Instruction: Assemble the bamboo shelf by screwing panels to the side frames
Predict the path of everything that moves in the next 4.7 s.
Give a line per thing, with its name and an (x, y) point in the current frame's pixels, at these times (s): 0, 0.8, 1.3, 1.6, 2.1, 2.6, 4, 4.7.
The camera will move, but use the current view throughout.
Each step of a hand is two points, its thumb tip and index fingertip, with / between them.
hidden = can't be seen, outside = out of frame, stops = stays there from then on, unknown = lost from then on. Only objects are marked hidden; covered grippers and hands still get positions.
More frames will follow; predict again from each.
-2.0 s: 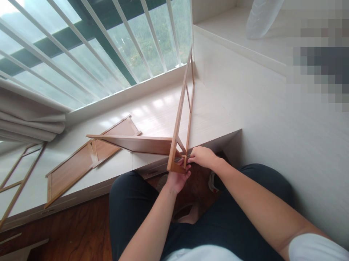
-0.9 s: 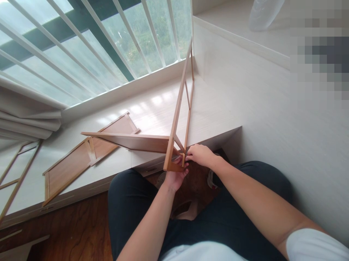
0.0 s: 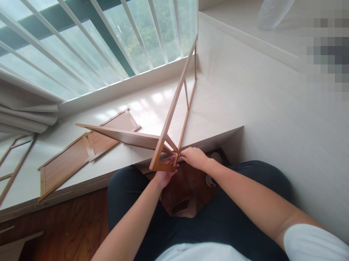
bamboo side frame: (180, 105) (186, 105) (190, 106) (189, 106) (184, 107) (180, 111) (184, 109) (184, 109)
bamboo shelf panel: (127, 138) (139, 136) (140, 134) (138, 135) (136, 135) (132, 139) (137, 137) (136, 136)
left hand: (174, 159)/(175, 157) (178, 155)/(182, 156) (179, 150)/(184, 153) (179, 150)/(184, 154) (178, 151)/(183, 154) (175, 155)/(180, 157) (179, 156)/(182, 156) (179, 155)/(182, 156)
right hand: (181, 157)/(183, 159) (194, 157)/(189, 157) (192, 158)/(192, 159) (192, 159)/(193, 161) (187, 154)/(187, 156) (184, 157)/(183, 158) (181, 160)/(187, 159) (183, 159)/(188, 158)

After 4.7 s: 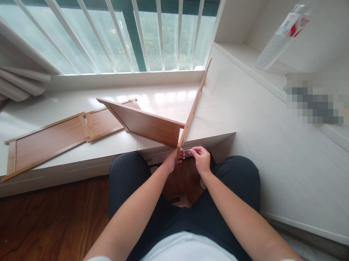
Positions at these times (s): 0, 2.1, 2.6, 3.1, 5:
right hand: (190, 149)/(192, 150) (188, 153)/(190, 153) (189, 152)/(191, 153) (188, 155)/(188, 156) (190, 152)/(190, 151)

